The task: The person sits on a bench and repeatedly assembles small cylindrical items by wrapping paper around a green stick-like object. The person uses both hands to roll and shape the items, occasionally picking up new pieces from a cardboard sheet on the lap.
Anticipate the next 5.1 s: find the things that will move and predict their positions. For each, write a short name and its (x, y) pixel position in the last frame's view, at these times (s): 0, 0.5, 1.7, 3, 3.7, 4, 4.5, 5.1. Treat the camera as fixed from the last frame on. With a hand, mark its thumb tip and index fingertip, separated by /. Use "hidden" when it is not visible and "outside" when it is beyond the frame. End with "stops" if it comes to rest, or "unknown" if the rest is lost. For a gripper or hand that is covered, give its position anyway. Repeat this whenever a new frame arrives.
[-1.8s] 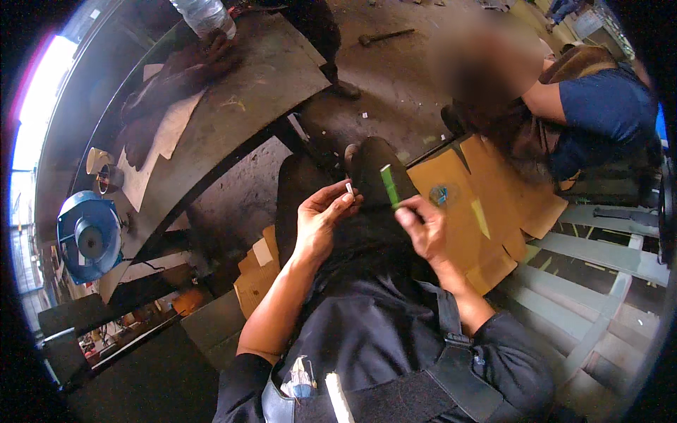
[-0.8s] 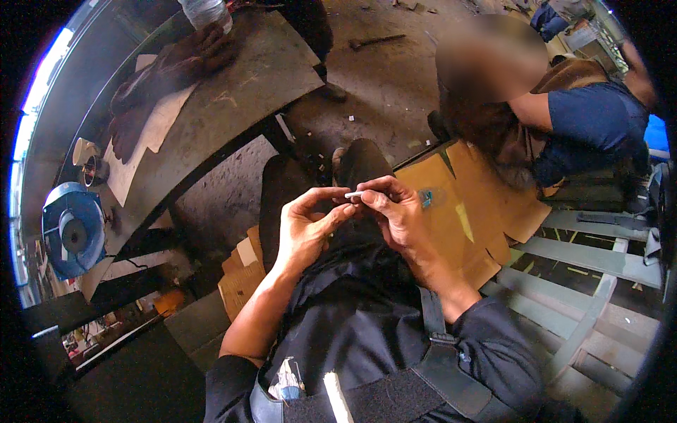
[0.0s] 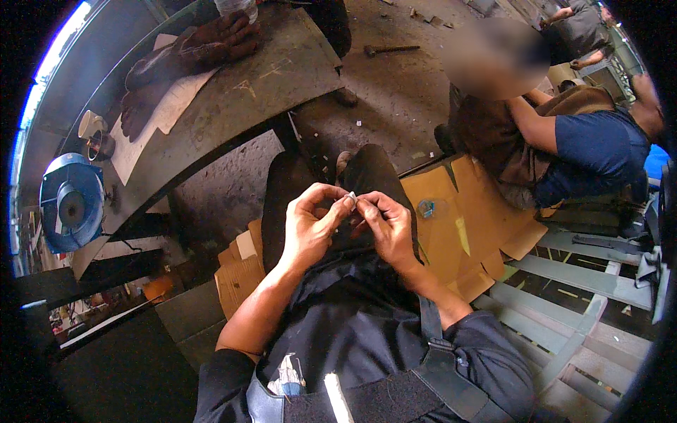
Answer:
small white paper roll: (352, 197) (351, 193) hidden hidden (348, 204) (345, 209) hidden hidden
left hand: (351, 200)/(348, 198) (349, 201)/(344, 198) (331, 203)/(337, 197) (338, 226)/(337, 202) (319, 210)/(331, 204) (335, 217)/(334, 209) (335, 223)/(332, 217) (333, 228)/(331, 222)
right hand: (361, 204)/(354, 205) (352, 205)/(358, 198) (336, 208)/(331, 203) (339, 212)/(331, 208) (350, 207)/(349, 206) (349, 213)/(353, 209) (348, 219)/(351, 213) (351, 222)/(347, 214)

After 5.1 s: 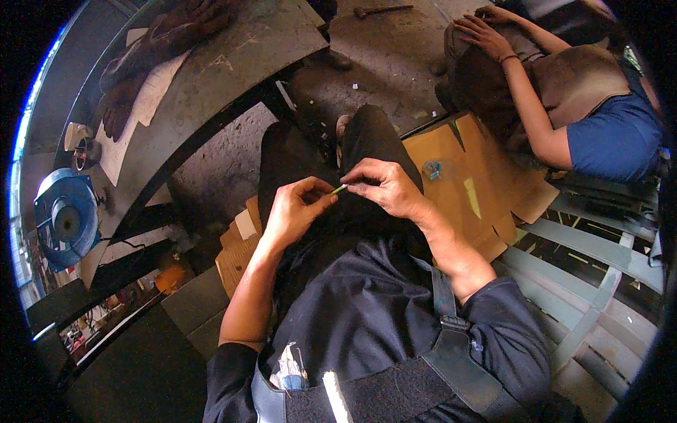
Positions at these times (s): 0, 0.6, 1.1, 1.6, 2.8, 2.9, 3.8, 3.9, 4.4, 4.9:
thin green leaf-like strip: (336, 190) (330, 192) (336, 186) (339, 187) (314, 198) (318, 194) (331, 222) (332, 225) (332, 212) (329, 218)
left hand: (333, 198)/(330, 191) (333, 197)/(329, 189) (333, 193)/(328, 187) (336, 194)/(334, 191) (334, 193)/(331, 184) (336, 187)/(330, 180) (345, 195)/(348, 200) (347, 194)/(351, 202) (346, 191)/(343, 192) (341, 180)/(347, 186)
right hand: (352, 190)/(347, 182) (353, 189)/(351, 178) (351, 186)/(348, 175) (351, 180)/(347, 173) (351, 189)/(348, 174) (349, 190)/(345, 165) (357, 184)/(357, 177) (357, 184)/(356, 177) (354, 176)/(349, 169) (351, 178)/(347, 165)

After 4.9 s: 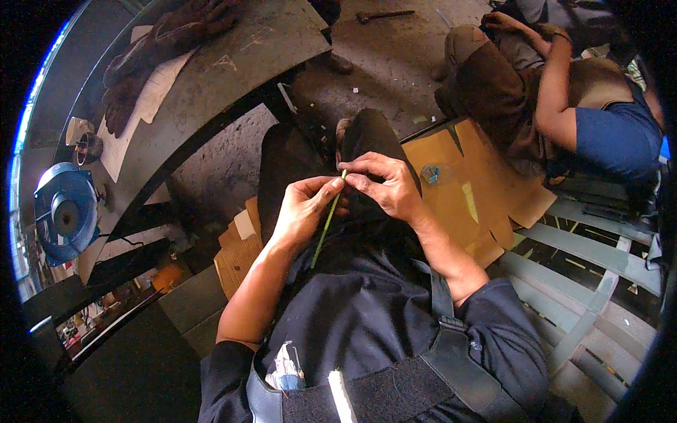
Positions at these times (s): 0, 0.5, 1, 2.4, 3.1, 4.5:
thin green leaf-like strip: (329, 219) (337, 200) (315, 178) (422, 160) (421, 148) (446, 175)
clear plastic cup: (429, 174) (429, 174) hidden (437, 171) (447, 162) hidden
bunch of small blue cylindrical pieces: (432, 176) (432, 176) hidden (448, 176) (452, 190) (466, 176)
left hand: (341, 181)/(347, 188) (339, 188)/(349, 192) (313, 184)/(320, 176) (427, 181)/(437, 152) (418, 167)/(429, 138) (446, 178)/(449, 169)
right hand: (351, 180)/(347, 167) (357, 172)/(353, 163) (426, 167)/(428, 167) (441, 171)/(429, 163) (448, 182)/(438, 178) (464, 173)/(454, 162)

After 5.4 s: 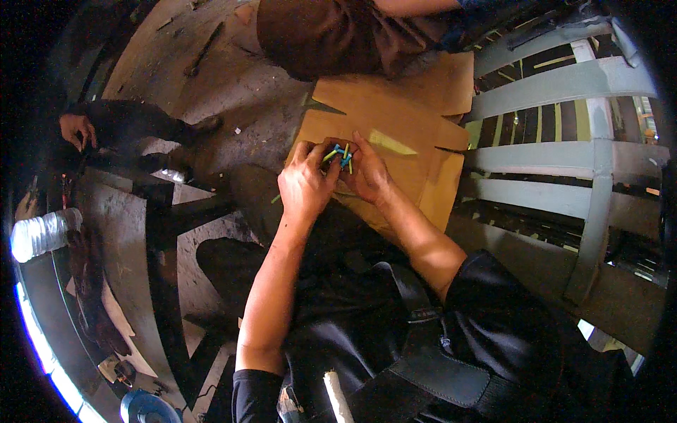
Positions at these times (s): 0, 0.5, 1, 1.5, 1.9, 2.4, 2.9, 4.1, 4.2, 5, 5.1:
thin green leaf-like strip: (327, 158) (334, 157) (310, 158) (347, 165) (350, 166) (319, 159) (322, 166) (283, 214) (282, 215) (216, 289) (215, 296)
bunch of small blue cylindrical pieces: (343, 157) (338, 162) (358, 150) (350, 146) (346, 145) (369, 152) (356, 176) stops
small blue-and-white paper roll: hidden hidden hidden hidden hidden hidden hidden (339, 144) (335, 147) (239, 262) (225, 266)
left hand: (335, 158)/(330, 147) (345, 159)/(331, 153) (323, 161)/(308, 157) (358, 168)/(352, 153) (354, 169)/(350, 154) (329, 159)/(315, 160) (328, 170)/(323, 166) (256, 187)/(284, 175) (256, 188)/(284, 175) (234, 264)/(234, 261) (220, 270)/(223, 267)
right hand: (358, 130)/(327, 140) (362, 131)/(323, 141) (377, 125)/(347, 130) (388, 125)/(336, 129) (389, 127)/(333, 132) (386, 131)/(358, 136) (369, 158)/(357, 150) (346, 139)/(341, 139) (344, 141)/(340, 141) (249, 259)/(249, 255) (245, 263)/(244, 254)

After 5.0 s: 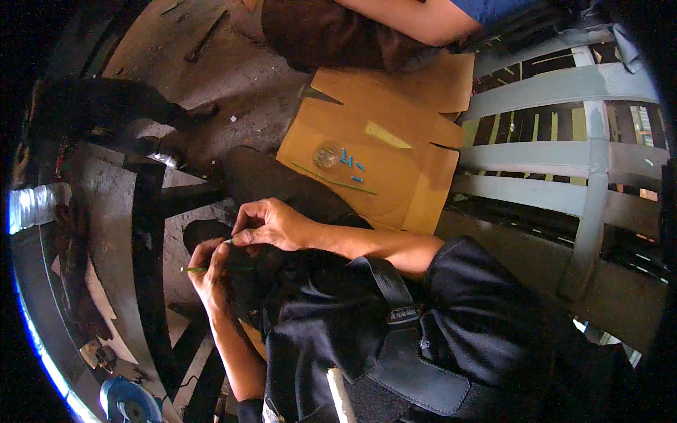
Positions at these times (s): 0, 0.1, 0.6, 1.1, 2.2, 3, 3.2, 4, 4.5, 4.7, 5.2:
thin green leaf-like strip: (203, 270) (201, 278) (184, 269) (188, 280) (186, 287) (187, 290) (181, 290) (188, 273) (190, 275) (190, 274) (194, 283)
small blue-and-white paper roll: (228, 242) (214, 246) (220, 229) (227, 243) (226, 241) (217, 238) (207, 246) (212, 240) (216, 237) hidden hidden
left hand: (223, 244)/(224, 241) (209, 249)/(211, 247) (220, 233)/(221, 232) (226, 250)/(218, 242) (222, 250)/(218, 243) (211, 249)/(209, 244) (200, 248)/(200, 244) (209, 245)/(196, 236) (214, 241)/(215, 237) (213, 240)/(216, 244) (217, 247)/(211, 233)
right hand: (239, 239)/(239, 235) (235, 243)/(235, 234) (225, 232)/(223, 227) (221, 239)/(231, 233) (220, 235)/(224, 232) (215, 239)/(214, 235) (212, 211)/(205, 196) (213, 246)/(207, 231) (218, 239)/(209, 226) (225, 247)/(214, 235) (220, 239)/(222, 242)

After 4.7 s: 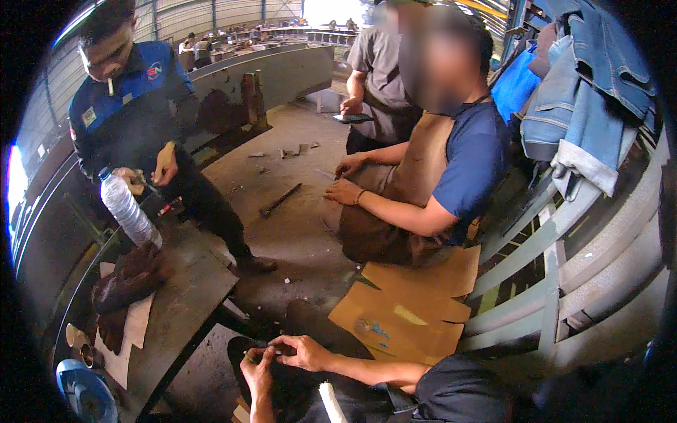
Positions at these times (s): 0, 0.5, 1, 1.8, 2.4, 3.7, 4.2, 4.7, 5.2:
thin green leaf-like strip: (251, 357) (256, 362) (259, 355) (334, 360) (347, 365) stops
small blue-and-white paper roll: hidden hidden hidden (325, 321) (315, 331) hidden hidden hidden hidden
left hand: (270, 348)/(269, 353) (275, 352)/(271, 344) (278, 349)/(273, 350) (336, 368)/(332, 358) (298, 334)/(309, 329) (338, 326)/(323, 309) (346, 331)/(331, 316) (321, 320)/(311, 300) (301, 317)/(283, 282)
right hand: (279, 356)/(273, 346) (278, 349)/(276, 353) (283, 357)/(279, 348) (326, 324)/(322, 321) (317, 334)/(313, 329) (342, 281)/(326, 289) (347, 282)/(342, 289) (324, 312)/(321, 308) (324, 331)/(303, 292)

